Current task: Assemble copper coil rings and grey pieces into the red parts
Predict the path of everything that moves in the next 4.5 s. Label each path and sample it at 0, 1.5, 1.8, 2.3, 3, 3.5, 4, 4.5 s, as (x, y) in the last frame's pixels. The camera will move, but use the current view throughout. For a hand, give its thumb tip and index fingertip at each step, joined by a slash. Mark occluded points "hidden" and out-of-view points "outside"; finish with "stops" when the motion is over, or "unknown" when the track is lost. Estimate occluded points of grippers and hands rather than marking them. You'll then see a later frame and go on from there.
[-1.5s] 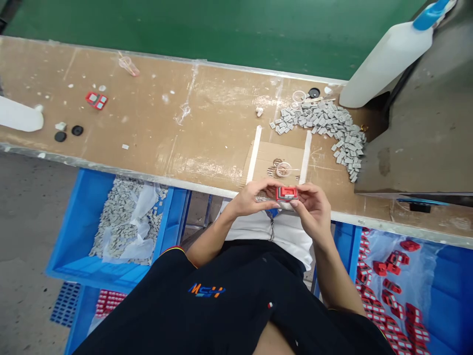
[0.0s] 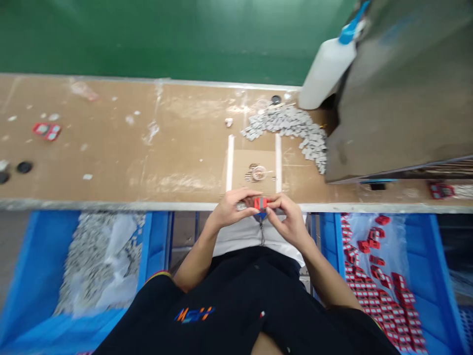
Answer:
red plastic shell: hidden hidden (288, 213) (255, 201) (253, 198) stops
thin applicator stick: (265, 173) (265, 173) (265, 173) (265, 173) (264, 172) (272, 175) (268, 191) (266, 191)
left hand: (259, 213)/(261, 198) (274, 214)/(278, 215) (294, 231)/(296, 202) (264, 213)/(265, 189) (257, 202)/(262, 188) (260, 200)/(260, 191) stops

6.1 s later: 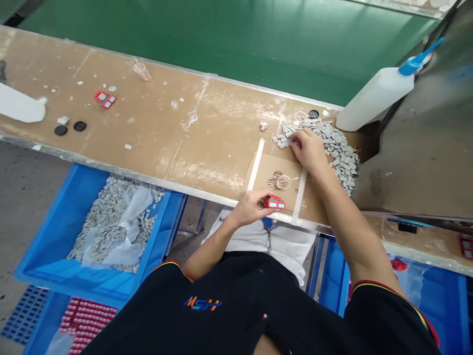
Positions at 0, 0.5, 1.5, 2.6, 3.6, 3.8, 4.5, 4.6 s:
red plastic shell: (274, 203) (275, 204) (275, 210) (280, 203) (280, 202) (275, 204) (276, 212) (280, 219)
small grey piece: (290, 141) (314, 168) (280, 204) (282, 203) (283, 201) hidden hidden hidden
left hand: (280, 209)/(278, 201) (276, 209)/(284, 195) (278, 215)/(279, 206) (277, 212)/(280, 205) (279, 211)/(283, 196) (279, 215)/(283, 201) (281, 224)/(285, 209) (284, 234)/(288, 216)
right hand: (288, 143)/(287, 143) (310, 166)/(308, 167) (281, 205)/(281, 208) (279, 210)/(282, 197) (283, 208)/(283, 199) (283, 210)/(280, 210) (283, 218)/(282, 220) (287, 229)/(286, 231)

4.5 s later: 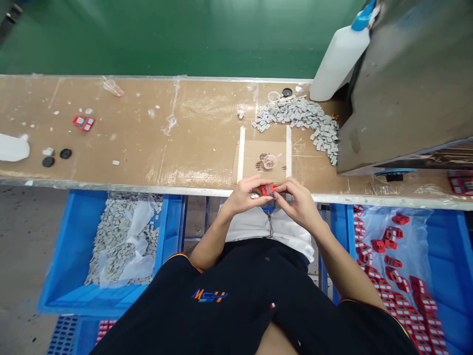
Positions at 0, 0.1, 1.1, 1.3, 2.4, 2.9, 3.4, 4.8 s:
red plastic shell: (268, 189) (272, 195) (302, 248) (317, 232) (466, 186) hidden hidden hidden
left hand: (274, 199)/(276, 185) (277, 207)/(279, 191) (293, 254)/(299, 243) (307, 237)/(307, 231) (301, 204)/(297, 205) (294, 198)/(290, 204) (295, 200)/(293, 205) (278, 193)/(275, 179)
right hand: (275, 194)/(275, 195) (280, 202)/(279, 204) (299, 254)/(300, 238) (311, 241)/(314, 222) (450, 188)/(454, 191) unknown

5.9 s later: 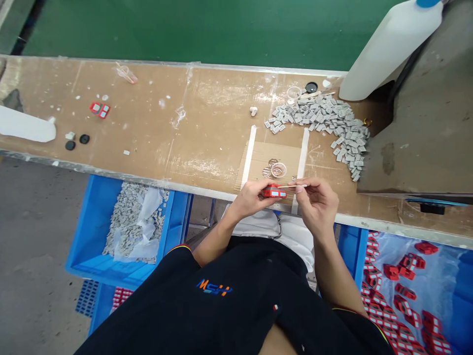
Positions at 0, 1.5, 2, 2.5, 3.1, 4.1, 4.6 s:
red plastic shell: (274, 191) (274, 194) (274, 193) (276, 195) (277, 201) (283, 201) (306, 210)
thin applicator stick: (292, 185) (286, 166) stops
small grey piece: hidden hidden hidden (316, 178) (284, 196) (285, 199) hidden
left hand: (281, 199)/(281, 188) (279, 201)/(278, 190) (280, 200)/(279, 191) (280, 201)/(284, 188) (282, 208)/(281, 195) (284, 209)/(283, 197) (301, 214)/(299, 212)
right hand: (295, 187)/(294, 187) (303, 164)/(300, 155) (333, 148)/(322, 151) (318, 181)/(313, 182) (285, 195)/(283, 198) (284, 207)/(288, 189) (297, 214)/(300, 202)

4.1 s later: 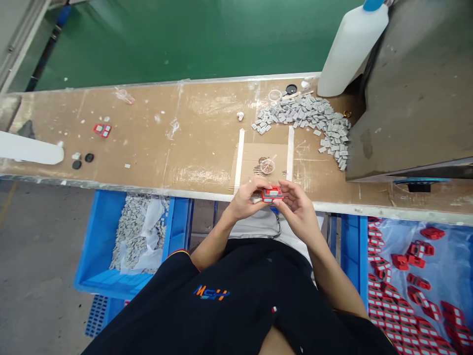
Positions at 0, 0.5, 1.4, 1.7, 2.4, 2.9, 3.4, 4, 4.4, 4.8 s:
red plastic shell: (272, 194) (293, 200) (290, 194) (286, 198) (305, 209) hidden hidden hidden hidden hidden
red plastic shell: hidden hidden hidden hidden hidden hidden hidden (283, 205) (269, 191) (271, 192)
left hand: (274, 202)/(272, 191) (289, 203)/(287, 202) (295, 206)/(296, 191) (293, 214)/(296, 193) (291, 213)/(296, 196) (289, 203)/(295, 201) (292, 204)/(295, 203) (286, 213)/(292, 198) (276, 198)/(275, 186) (275, 196)/(275, 186)
right hand: (273, 199)/(275, 183) (285, 204)/(287, 193) (295, 202)/(294, 197) (294, 202)/(293, 202) (321, 215)/(318, 218) unknown

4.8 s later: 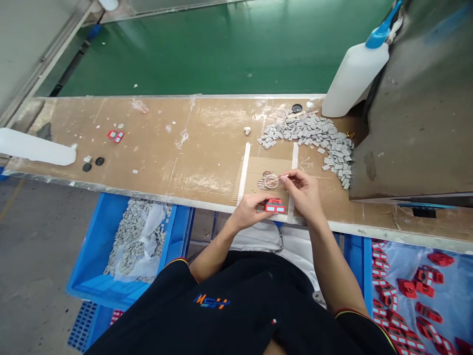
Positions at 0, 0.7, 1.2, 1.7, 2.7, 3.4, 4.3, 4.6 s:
thin applicator stick: (280, 177) (286, 198) (285, 199) (285, 199) (277, 181) stops
small grey piece: hidden hidden hidden hidden (322, 172) (279, 208) (277, 205) (275, 205)
right hand: (279, 176)/(279, 179) (289, 197)/(287, 199) (286, 200)/(281, 202) (287, 200)/(282, 202) (325, 172)/(317, 174) (282, 207)/(281, 212) (277, 212)/(276, 203) (277, 213)/(280, 199)

